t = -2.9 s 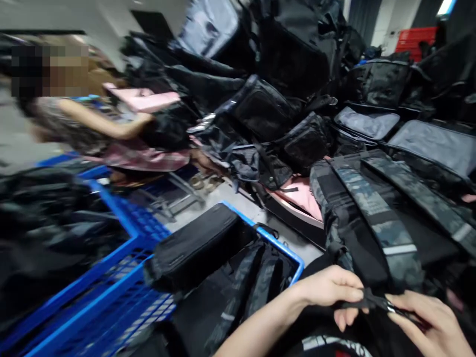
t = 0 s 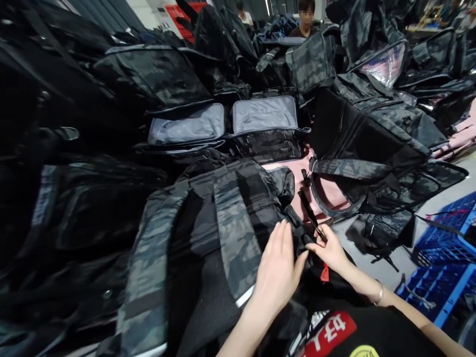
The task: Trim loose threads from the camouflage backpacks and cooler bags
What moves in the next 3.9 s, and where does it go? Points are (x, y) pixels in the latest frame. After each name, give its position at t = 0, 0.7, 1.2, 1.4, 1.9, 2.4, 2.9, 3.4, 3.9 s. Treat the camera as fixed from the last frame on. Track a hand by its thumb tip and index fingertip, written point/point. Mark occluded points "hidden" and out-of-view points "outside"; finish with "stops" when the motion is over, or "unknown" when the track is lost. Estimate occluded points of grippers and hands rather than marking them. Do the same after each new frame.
camouflage backpack: (208, 253) (227, 245) (227, 252) (227, 245) (227, 243) (226, 245) (228, 243) (224, 247) (221, 251)
thread snips with red ribbon: (320, 234) (326, 236) (330, 238) (331, 253) (319, 257) (319, 259) (323, 252) (316, 249) (316, 260)
right hand: (308, 247)/(315, 240) (317, 243)/(323, 239) (326, 242)/(323, 237) (324, 259)/(323, 249) (311, 267)/(308, 254) (312, 269)/(310, 257) (315, 266)/(306, 256) (307, 254)/(307, 249) (316, 270)/(312, 258)

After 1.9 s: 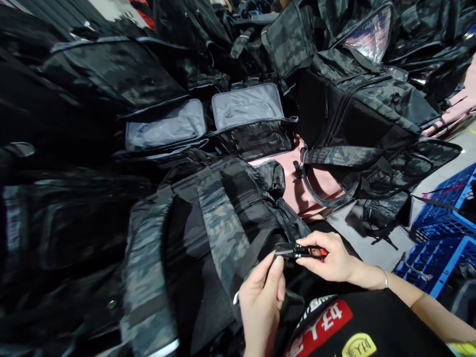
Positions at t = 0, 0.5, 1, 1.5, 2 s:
camouflage backpack: (207, 248) (205, 250) (204, 250) (205, 252) (201, 257)
left hand: (280, 262)/(281, 251) (275, 260)/(275, 255) (293, 270)/(297, 280) (280, 266)/(277, 261) (274, 265)/(274, 265)
right hand: (299, 262)/(295, 250) (300, 264)/(298, 252) (300, 263)/(293, 251) (294, 250)/(296, 244) (304, 264)/(300, 253)

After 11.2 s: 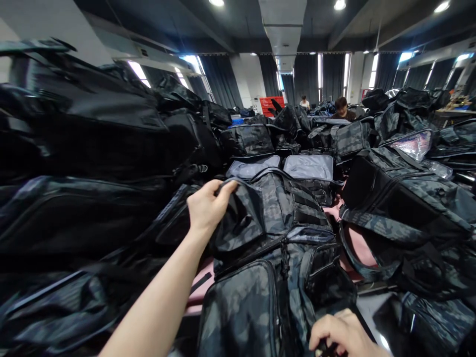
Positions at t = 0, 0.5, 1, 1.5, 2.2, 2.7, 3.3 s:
camouflage backpack: (271, 260) (278, 263) (268, 271) (264, 273) (283, 272) (291, 270) (281, 283)
thread snips with red ribbon: (327, 350) outside (340, 318) (341, 310) (366, 291) (365, 277) (372, 268)
left hand: (234, 182)/(230, 189) (205, 196)/(203, 210) (171, 219)/(171, 242) (155, 240)/(163, 254) (179, 241)/(190, 251) (181, 317)/(189, 294) (230, 325)/(218, 291)
right hand: outside/(309, 352) outside (341, 325)/(327, 304) (334, 315)/(331, 289) (354, 291)/(353, 280) (359, 279)/(359, 273) (362, 276)/(362, 264)

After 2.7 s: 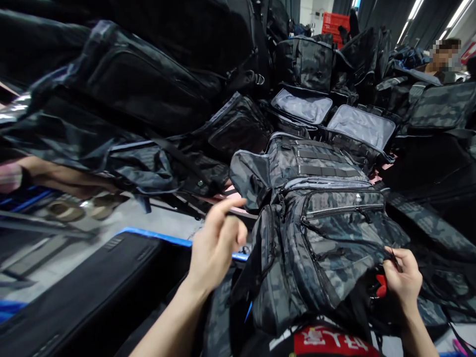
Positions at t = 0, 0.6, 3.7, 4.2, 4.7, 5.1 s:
camouflage backpack: (316, 218) (319, 228) (298, 226) (301, 225) (295, 223) (302, 217)
thread snips with red ribbon: (393, 261) (410, 259) (390, 258) (387, 259) (395, 279) (395, 262)
left hand: (236, 214)/(241, 197) (282, 244)/(269, 208) (222, 241)/(221, 242) (265, 226)/(263, 218) (220, 226)/(221, 229) (221, 254)/(219, 249)
right hand: (384, 259)/(386, 254) (395, 260)/(397, 250) (375, 262)/(371, 254) (372, 262)/(369, 253) (384, 277)/(382, 283) (387, 264)/(378, 260)

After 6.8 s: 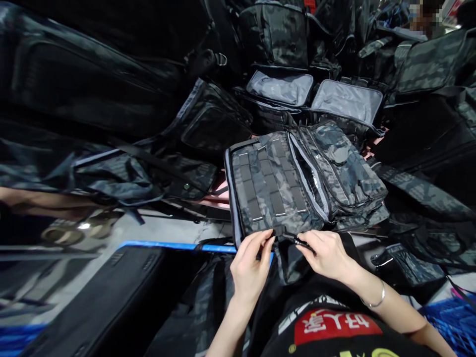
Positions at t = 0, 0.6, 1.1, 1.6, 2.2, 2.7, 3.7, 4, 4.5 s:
thread snips with red ribbon: (301, 243) (301, 241) (302, 239) (306, 221) (307, 247) (302, 248) (302, 260) (304, 264) (320, 244)
left hand: (271, 243)/(272, 235) (270, 236)/(269, 226) (272, 236)/(270, 232) (275, 252)/(274, 260) (272, 241)/(270, 250) (274, 244)/(273, 250) (270, 262)/(274, 263) (271, 263)/(276, 265) (276, 252)/(280, 252)
right hand: (299, 249)/(298, 243) (300, 245)/(300, 244) (302, 245)/(303, 241) (307, 224)/(302, 216) (306, 256)/(305, 246) (299, 256)/(295, 247) (308, 262)/(303, 259) (303, 271)/(303, 264) (311, 249)/(311, 245)

